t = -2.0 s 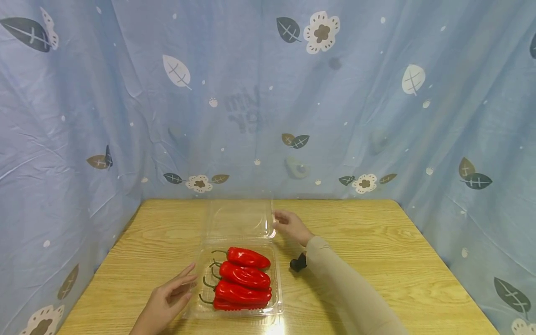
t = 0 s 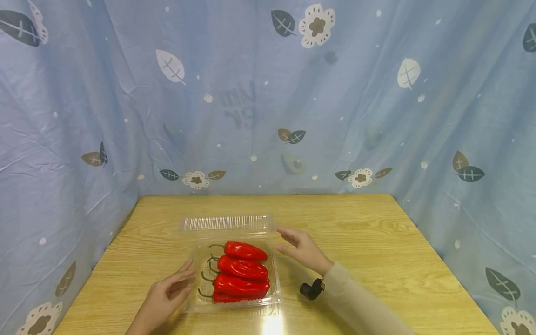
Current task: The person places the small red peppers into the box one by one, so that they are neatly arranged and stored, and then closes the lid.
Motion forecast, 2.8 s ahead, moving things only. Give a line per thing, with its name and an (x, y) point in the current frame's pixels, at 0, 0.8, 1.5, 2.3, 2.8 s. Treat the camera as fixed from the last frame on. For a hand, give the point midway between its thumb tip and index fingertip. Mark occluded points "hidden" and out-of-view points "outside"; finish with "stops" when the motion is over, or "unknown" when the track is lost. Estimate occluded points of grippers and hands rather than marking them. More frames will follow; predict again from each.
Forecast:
clear plastic clamshell box lid: (231, 233) (231, 263) (232, 269) stops
left hand: (194, 281) (184, 272) (197, 280) (196, 280) (187, 305)
right hand: (277, 239) (278, 252) (270, 269) (275, 270) (275, 299)

